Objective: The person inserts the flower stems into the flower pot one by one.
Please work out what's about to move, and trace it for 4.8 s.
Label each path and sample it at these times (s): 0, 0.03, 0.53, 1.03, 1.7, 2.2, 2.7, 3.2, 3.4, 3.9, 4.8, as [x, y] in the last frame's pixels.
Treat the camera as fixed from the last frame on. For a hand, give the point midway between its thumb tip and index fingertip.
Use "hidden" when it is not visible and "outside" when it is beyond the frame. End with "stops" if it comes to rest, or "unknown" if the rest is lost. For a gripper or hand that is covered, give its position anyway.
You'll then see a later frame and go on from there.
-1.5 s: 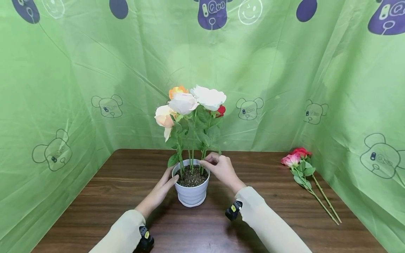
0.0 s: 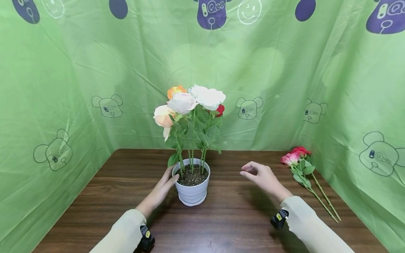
pink rose: [302, 179] [302, 179] [302, 179] [302, 179] [301, 178] [303, 179] [300, 175] [292, 168] [287, 164] [270, 154] [247, 134]
right hand: [241, 173] [243, 173] [273, 177] [301, 183] [312, 191] [310, 193] [307, 189] [297, 182] [291, 180] [274, 172] [244, 159]

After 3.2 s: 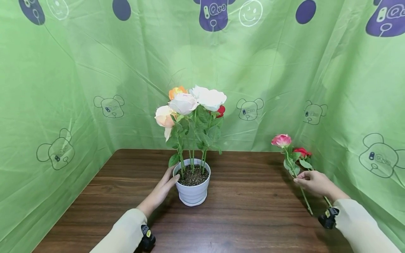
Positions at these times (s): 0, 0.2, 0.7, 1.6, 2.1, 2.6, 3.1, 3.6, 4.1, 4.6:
pink rose: [292, 167] [288, 164] [271, 153] [249, 134] [234, 129] [216, 130] [205, 132] [195, 136] stops
right hand: [297, 183] [292, 180] [275, 172] [244, 160] [224, 156] [206, 156] [195, 158] [190, 160] [190, 163] [188, 165]

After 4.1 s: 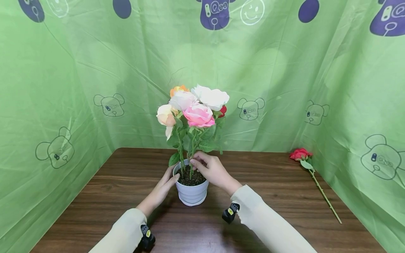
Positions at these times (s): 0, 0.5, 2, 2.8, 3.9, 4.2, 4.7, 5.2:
right hand: [190, 163] [188, 165] [185, 169] [185, 168] [208, 168] [223, 167] [247, 170] [275, 172]

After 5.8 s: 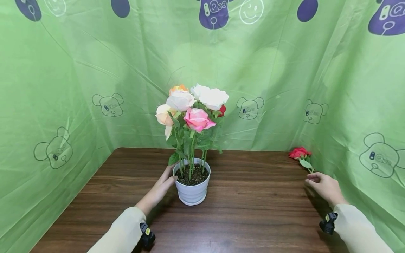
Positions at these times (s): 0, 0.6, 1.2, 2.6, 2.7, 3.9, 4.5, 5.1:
red rose: [311, 171] [313, 176] [312, 176] [297, 144] [295, 142] [257, 125] [234, 118] [217, 120]
right hand: [308, 180] [325, 189] [321, 189] [296, 166] [293, 164] [251, 157] [225, 157] [206, 154]

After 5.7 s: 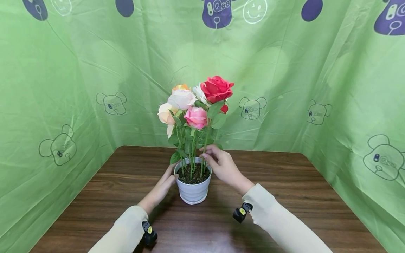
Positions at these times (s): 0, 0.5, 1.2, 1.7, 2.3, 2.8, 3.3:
red rose: [210, 123] [203, 126] [204, 130] [200, 131] [204, 132] [207, 133] [209, 134]
right hand: [201, 155] [199, 161] [200, 162] [198, 166] stops

